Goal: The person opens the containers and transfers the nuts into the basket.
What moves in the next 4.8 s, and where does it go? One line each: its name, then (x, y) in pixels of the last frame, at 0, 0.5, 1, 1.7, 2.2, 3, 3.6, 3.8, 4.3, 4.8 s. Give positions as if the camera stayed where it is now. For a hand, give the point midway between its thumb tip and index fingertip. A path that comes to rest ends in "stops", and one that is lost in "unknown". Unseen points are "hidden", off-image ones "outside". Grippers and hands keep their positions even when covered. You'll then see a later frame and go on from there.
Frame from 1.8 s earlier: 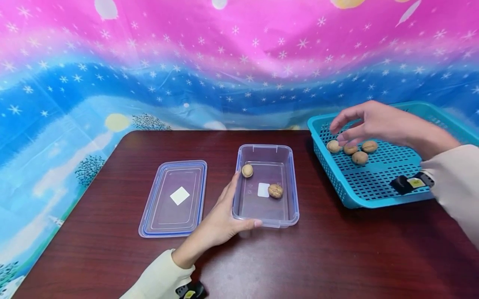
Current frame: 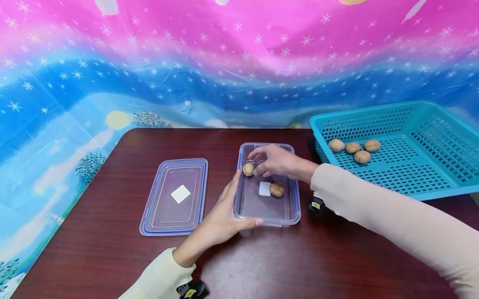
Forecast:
pale tan walnut: (249, 169) (249, 169) (249, 170) (251, 167) (251, 162) (256, 157) (268, 144) (279, 138) (314, 121) (343, 122)
right hand: (253, 167) (249, 167) (251, 167) (252, 167) (252, 163) (256, 158) (266, 145) (275, 137) (314, 117) (345, 120)

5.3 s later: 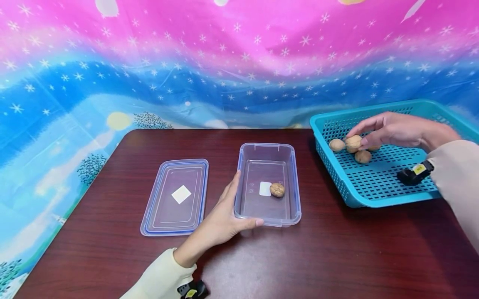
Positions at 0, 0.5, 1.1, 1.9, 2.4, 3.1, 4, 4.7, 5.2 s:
pale tan walnut: (354, 143) (355, 159) (353, 165) stops
darker brown walnut: (278, 189) (278, 189) (278, 189) (278, 189) (278, 189) (278, 189) (278, 189) (274, 191) (267, 186)
right hand: (357, 141) (359, 157) (356, 163) (360, 152) (351, 135) (323, 134) (274, 177) (269, 190) (267, 194)

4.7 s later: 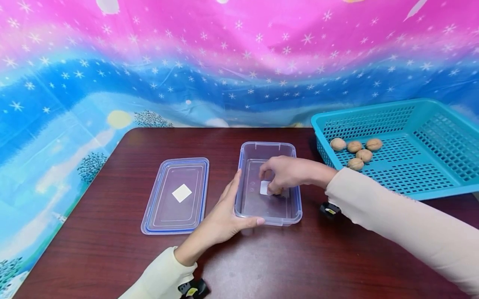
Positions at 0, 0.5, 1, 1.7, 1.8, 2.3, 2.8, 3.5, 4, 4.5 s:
darker brown walnut: (275, 190) (268, 185) (266, 183) (275, 164) (278, 161) (304, 145) (341, 131) (375, 133) (381, 143) hidden
right hand: (270, 189) (268, 193) (267, 188) (273, 171) (275, 167) (300, 146) (341, 130) (378, 130) (387, 139) unknown

